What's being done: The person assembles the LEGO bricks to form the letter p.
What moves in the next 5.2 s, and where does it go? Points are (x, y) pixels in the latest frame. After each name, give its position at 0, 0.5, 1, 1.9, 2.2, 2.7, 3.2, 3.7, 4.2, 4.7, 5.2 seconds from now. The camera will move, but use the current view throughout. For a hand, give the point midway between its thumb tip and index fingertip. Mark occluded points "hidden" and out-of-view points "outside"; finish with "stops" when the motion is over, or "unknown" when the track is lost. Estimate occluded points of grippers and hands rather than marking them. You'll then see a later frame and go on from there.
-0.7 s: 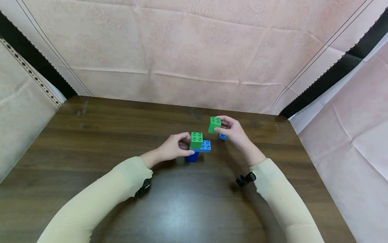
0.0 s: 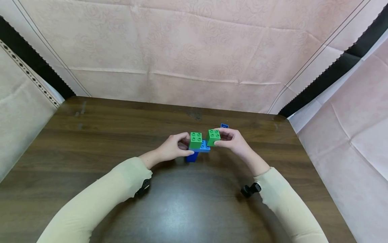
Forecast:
light blue long brick: (224, 126) (224, 126) (224, 126) (224, 126) (224, 126) (224, 126) (224, 126) (224, 126) (220, 131) (218, 132) (220, 129)
right hand: (212, 137) (210, 140) (210, 141) (208, 140) (210, 138) (228, 123) (228, 127) (225, 128) (222, 131) (221, 133) (224, 129)

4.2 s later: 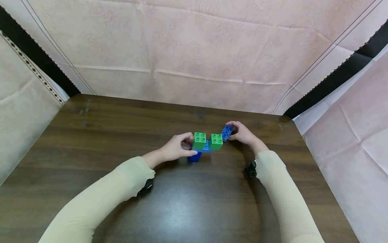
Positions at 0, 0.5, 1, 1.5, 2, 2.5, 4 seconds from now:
light blue long brick: (226, 133) (224, 134) (227, 131) (225, 133) (226, 131) (229, 131) (228, 122)

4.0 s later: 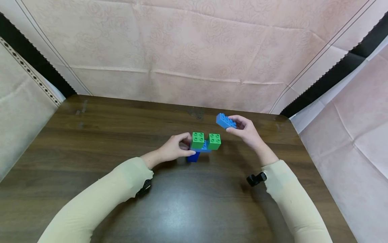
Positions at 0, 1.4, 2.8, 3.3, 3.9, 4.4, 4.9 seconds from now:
light blue long brick: (226, 122) (206, 131) (205, 134) stops
right hand: (225, 124) (206, 133) (198, 134) (197, 135) (205, 134) stops

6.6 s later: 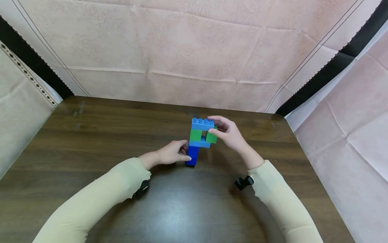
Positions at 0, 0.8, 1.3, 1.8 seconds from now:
green square brick: (212, 136) (213, 127) (211, 129) (206, 130)
light blue long brick: (203, 124) (204, 115) (201, 120) (198, 122)
right hand: (207, 124) (210, 116) (206, 122) (204, 124)

